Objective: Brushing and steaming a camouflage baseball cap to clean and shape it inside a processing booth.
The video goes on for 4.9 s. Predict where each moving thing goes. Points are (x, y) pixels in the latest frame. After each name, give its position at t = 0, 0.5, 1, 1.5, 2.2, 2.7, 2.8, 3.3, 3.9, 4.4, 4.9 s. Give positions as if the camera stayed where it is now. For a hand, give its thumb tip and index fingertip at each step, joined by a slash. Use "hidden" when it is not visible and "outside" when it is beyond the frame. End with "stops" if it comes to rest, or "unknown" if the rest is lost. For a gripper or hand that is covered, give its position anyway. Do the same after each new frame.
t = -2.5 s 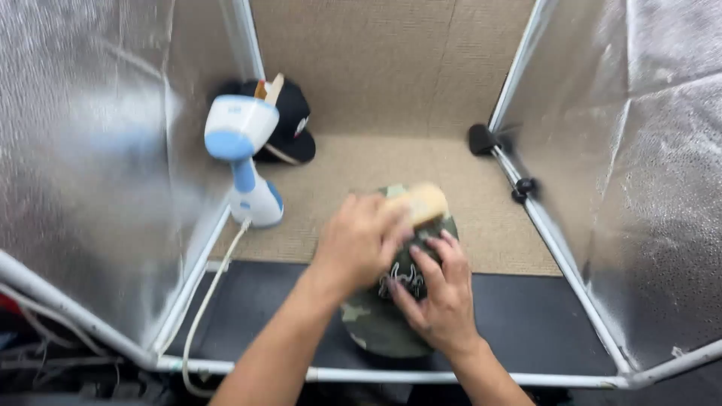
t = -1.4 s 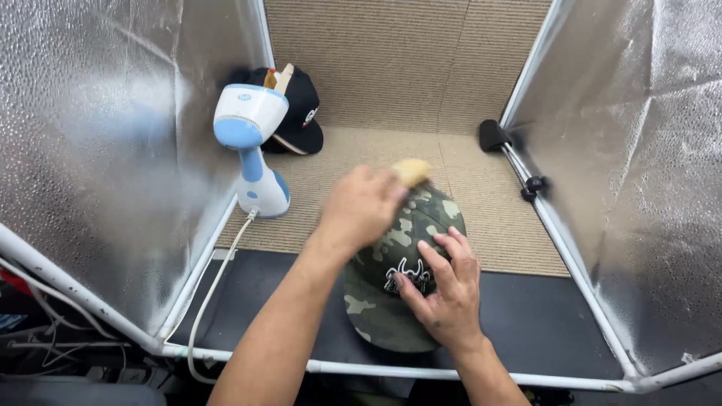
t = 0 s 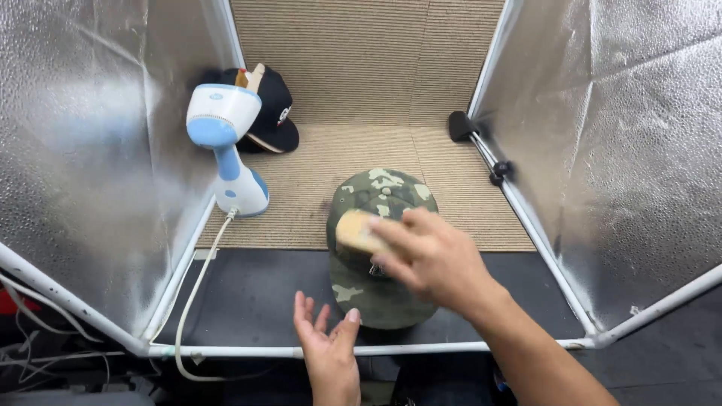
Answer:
wooden bristle brush: (370, 235) (439, 196) (449, 221) (449, 210) (441, 260) (481, 267) (463, 282) (330, 278) (394, 315) (469, 267) (336, 288)
left hand: (352, 312)/(301, 294) (373, 303)/(367, 289) (372, 303)/(363, 286) (373, 302)/(367, 292) (372, 304)/(368, 289) (371, 310)/(369, 294) (381, 313)/(372, 290) (385, 339)/(375, 295) (368, 319)/(375, 311) (363, 315)/(366, 306) (368, 318)/(364, 296)
right hand: (377, 258)/(373, 225) (442, 195)/(442, 188) (433, 201)/(446, 217) (459, 208)/(459, 187) (454, 283)/(451, 250) (481, 284)/(487, 265) (472, 303)/(471, 278) (325, 300)/(325, 276) (408, 342)/(399, 312) (478, 286)/(478, 264) (340, 313)/(339, 287)

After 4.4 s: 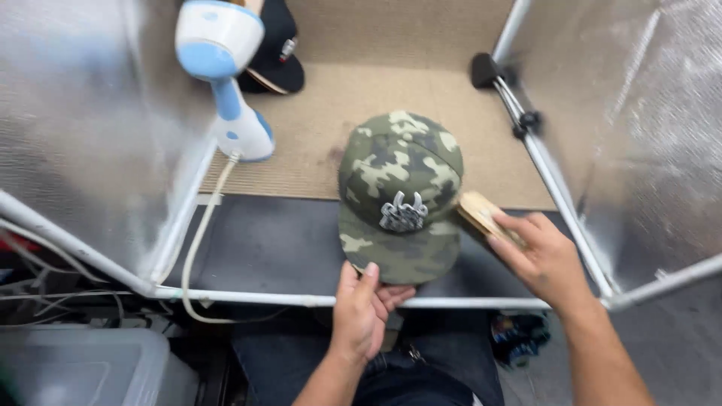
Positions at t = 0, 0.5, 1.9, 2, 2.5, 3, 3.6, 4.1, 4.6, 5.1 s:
wooden bristle brush: (487, 222) (346, 238) (380, 166) (404, 143) (405, 147) (370, 230) (467, 224) (446, 143) (463, 208) (439, 175)
left hand: (373, 266)/(376, 257) (379, 269)/(375, 247) (399, 277)/(391, 262) (397, 270)/(392, 256) (397, 269)/(391, 257) (399, 270)/(390, 253) (393, 272)/(386, 255) (394, 270)/(384, 253) (394, 269)/(386, 251) (394, 269)/(379, 250)
right hand: (496, 242)/(497, 220) (350, 264)/(350, 237) (394, 185)/(393, 156) (409, 169)/(413, 140) (418, 181)/(423, 147) (385, 244)/(376, 225) (476, 237)/(479, 206) (455, 162)/(462, 145) (469, 193)/(463, 202) (442, 213)/(454, 188)

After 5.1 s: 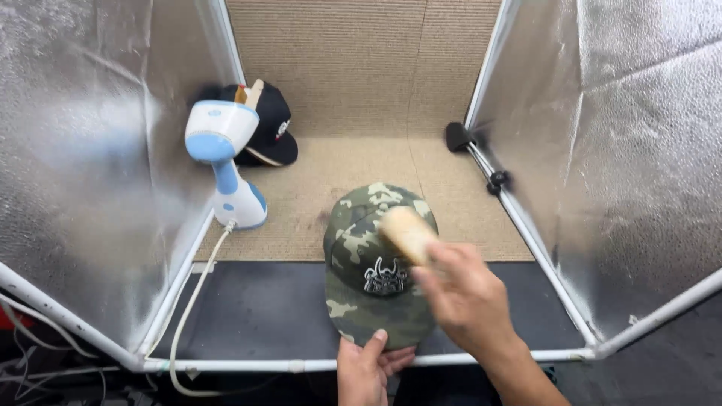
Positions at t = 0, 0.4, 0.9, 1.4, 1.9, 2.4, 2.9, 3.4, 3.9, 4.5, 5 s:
wooden bristle brush: (413, 239) (442, 234) (443, 246) (380, 201) (409, 182) (445, 216) (438, 211) (389, 236) (362, 173) (319, 214) (331, 182)
camouflage baseball cap: (380, 264) (382, 267) (382, 265) (383, 268) (384, 267) (383, 265) (382, 265) (363, 263) (379, 263) stops
left hand: (382, 331)/(368, 311) (382, 333)/(371, 314) (383, 331)/(373, 312) (383, 332)/(372, 313) (383, 333)/(371, 315) (382, 329)/(369, 312) (381, 330)/(366, 311) (422, 283)/(364, 230) (368, 186)/(354, 178) (325, 199)/(323, 208) (338, 191)/(321, 188)
right hand: (419, 274)/(427, 250) (443, 222)/(444, 241) (438, 227)/(436, 243) (395, 218)/(392, 195) (423, 185)/(426, 175) (418, 202)/(430, 208) (448, 208)/(439, 222) (388, 277)/(417, 241) (385, 268)/(394, 238) stops

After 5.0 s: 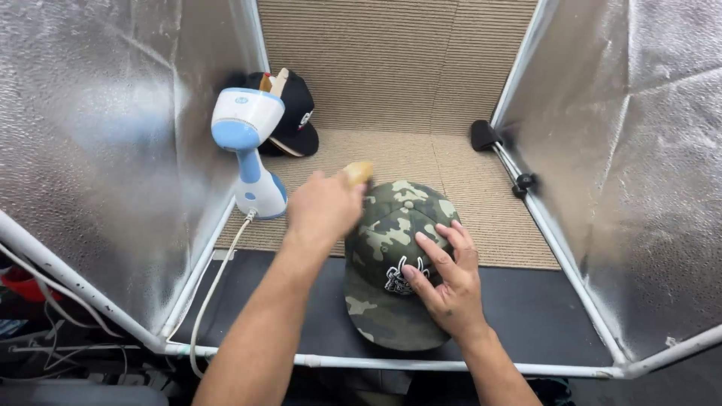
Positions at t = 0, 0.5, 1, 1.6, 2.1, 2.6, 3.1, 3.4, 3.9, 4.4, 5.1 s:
wooden bristle brush: (352, 178) (335, 220) (339, 220) (419, 231) (398, 290) (439, 294) (409, 352) (317, 289) (333, 329) (428, 320) (466, 300)
left hand: (359, 188)/(341, 184) (351, 198)/(343, 203) (340, 231)/(333, 217) (421, 269)/(409, 238) (389, 307)/(380, 265) (421, 323)/(418, 268) (396, 387)/(398, 323) (309, 315)/(305, 269) (323, 363)/(314, 304) (339, 341)/(345, 330) (367, 325)/(383, 322)
right hand: (405, 268)/(420, 237) (405, 266)/(420, 236) (411, 181)/(402, 178) (406, 182)/(399, 179) (413, 182)/(407, 180) (413, 182)/(407, 180) (414, 181)/(409, 181) (416, 184)/(408, 181) (441, 176)/(439, 187) (449, 342)/(442, 313) (487, 322)/(484, 298)

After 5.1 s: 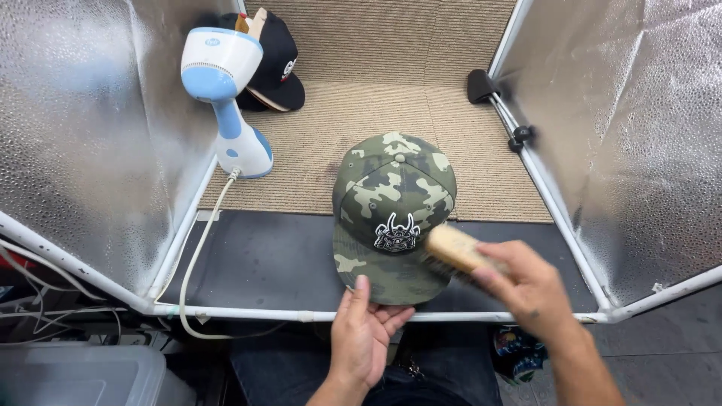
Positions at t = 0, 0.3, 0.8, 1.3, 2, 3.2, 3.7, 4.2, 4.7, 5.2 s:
wooden bristle brush: (460, 253) (513, 227) (449, 160) (482, 173) (493, 191) stops
white and blue handheld steamer: (227, 111) (227, 111) (227, 111) (227, 111) (227, 111) (246, 80) (323, 21) outside outside outside
camouflage baseball cap: (394, 219) (393, 220) (394, 220) (393, 221) (396, 219) (394, 162) (397, 153) stops
left hand: (360, 278)/(377, 275) (378, 282)/(389, 275) (381, 285)/(390, 275) (380, 287)/(379, 274) (346, 194)/(335, 180) (252, 95)/(229, 94) (347, 92)/(345, 67) (400, 60)/(395, 69) (372, 65)/(366, 61) (375, 63)/(372, 63)
right hand: (481, 274)/(478, 250) (516, 245)/(529, 220) (463, 167)/(464, 151) (487, 170)/(482, 175) (455, 167)/(442, 150) (419, 177)/(435, 128) (400, 181)/(416, 128) stops

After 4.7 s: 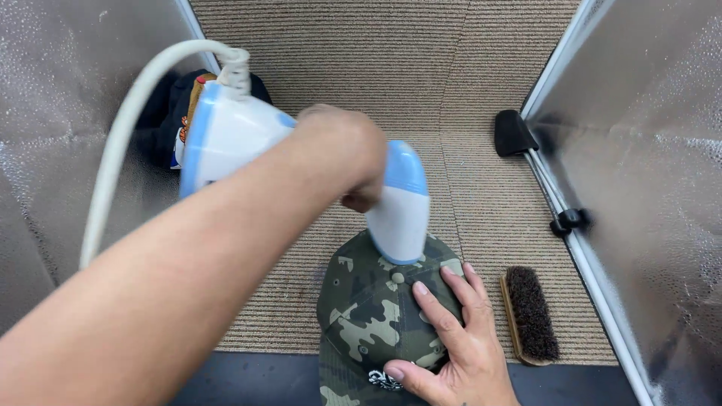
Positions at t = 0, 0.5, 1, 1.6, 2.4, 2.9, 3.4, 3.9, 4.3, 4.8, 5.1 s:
white and blue handheld steamer: (305, 160) (305, 163) (296, 160) (289, 157) (264, 173) (202, 243) (213, 231) (195, 395) outside outside (204, 397)
camouflage baseball cap: (386, 320) (387, 320) (386, 319) (386, 318) (386, 329) (380, 334) (379, 340) (384, 349) (387, 353) stops
left hand: (353, 203)/(348, 179) (357, 200)/(357, 182) (347, 205)/(346, 180) (344, 204)/(344, 176) (332, 210)/(336, 179) (298, 231)/(297, 211) (281, 235)/(272, 213) (280, 327)/(278, 330) (279, 386)/(277, 389) (283, 376)/(284, 376) (283, 323)/(280, 330)
right hand: (391, 370)/(419, 290) (394, 367)/(420, 289) (392, 367)/(418, 290) (393, 370)/(419, 290) (396, 360)/(419, 290) (402, 326)/(416, 292) (400, 320)/(418, 280) (391, 283)/(393, 240) stops

